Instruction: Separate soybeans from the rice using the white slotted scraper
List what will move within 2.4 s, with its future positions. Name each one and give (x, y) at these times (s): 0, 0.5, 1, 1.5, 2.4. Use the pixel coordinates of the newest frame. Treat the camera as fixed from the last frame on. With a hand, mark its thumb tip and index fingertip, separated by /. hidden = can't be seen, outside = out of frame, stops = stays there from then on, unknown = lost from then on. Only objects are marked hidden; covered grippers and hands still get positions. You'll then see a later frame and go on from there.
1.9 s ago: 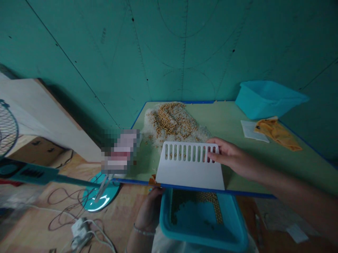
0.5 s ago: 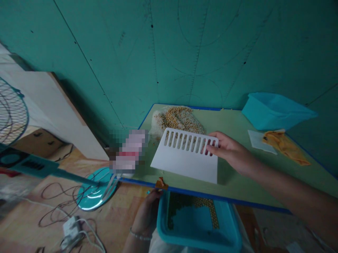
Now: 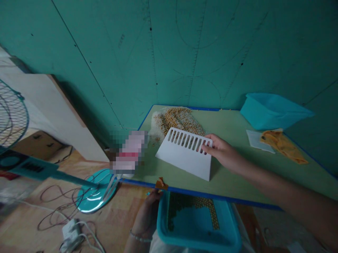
white slotted scraper: (186, 153) (197, 142) (200, 137) (201, 133) (162, 127)
right hand: (200, 146)/(201, 142) (210, 135)/(212, 133) (212, 131)/(214, 129) (213, 128)/(216, 126) (164, 132)/(166, 126)

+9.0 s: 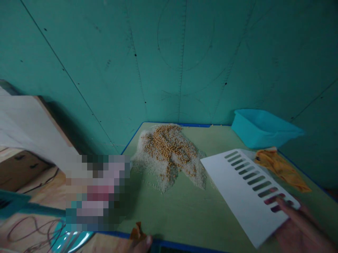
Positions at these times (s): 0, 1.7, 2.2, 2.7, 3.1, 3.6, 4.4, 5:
white slotted scraper: (249, 191) (248, 191) (238, 195) (222, 196) (232, 190) (232, 190) (173, 211) (188, 231)
right hand: (276, 197)/(277, 197) (274, 193)/(275, 200) (264, 197)/(260, 202) (238, 213)/(232, 204) (246, 208)/(240, 200) (246, 207)/(242, 198) (197, 215)/(192, 219) (213, 237)/(206, 237)

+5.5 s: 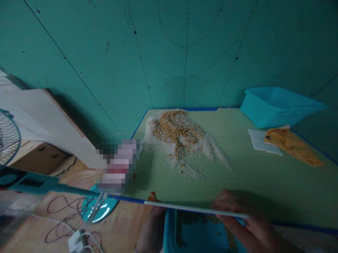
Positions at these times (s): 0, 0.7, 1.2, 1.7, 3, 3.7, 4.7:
white slotted scraper: (195, 209) (213, 144) (213, 144) (213, 147) (210, 153) (207, 157) (205, 164)
teal basin with soybeans: (195, 227) (196, 221) (199, 221) (198, 234) (197, 235) stops
right hand: (221, 217)/(214, 216) (230, 144)/(225, 144) (230, 141)/(223, 139) (227, 144)/(223, 143) (224, 151)/(222, 148) (222, 155)/(218, 150) (219, 159)/(211, 153)

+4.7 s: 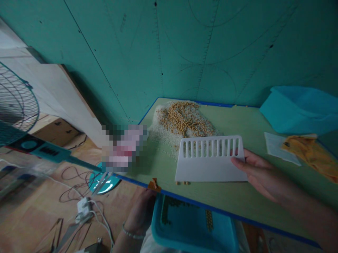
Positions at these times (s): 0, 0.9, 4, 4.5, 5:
white slotted scraper: (211, 160) (210, 176) (199, 111) (199, 123) (200, 132)
right hand: (228, 157)/(220, 150) (228, 181)/(217, 176) (213, 117)/(217, 124) (215, 127)/(208, 126) (217, 137)/(209, 138)

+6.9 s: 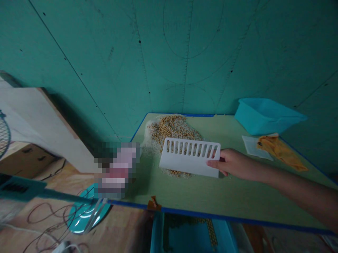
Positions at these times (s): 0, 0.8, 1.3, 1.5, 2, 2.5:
white slotted scraper: (191, 157) (192, 164) (192, 165) (191, 165) (190, 170) (189, 175)
left hand: (143, 198)/(149, 189) (151, 206)/(157, 203) (145, 201)/(152, 195) (150, 203)/(154, 198) (153, 209)/(156, 205) (148, 197)/(151, 195)
right hand: (206, 164)/(209, 170) (206, 172)/(213, 177) (205, 173)/(213, 179) (206, 174)/(211, 180) (206, 179)/(210, 183) (205, 184)/(209, 188)

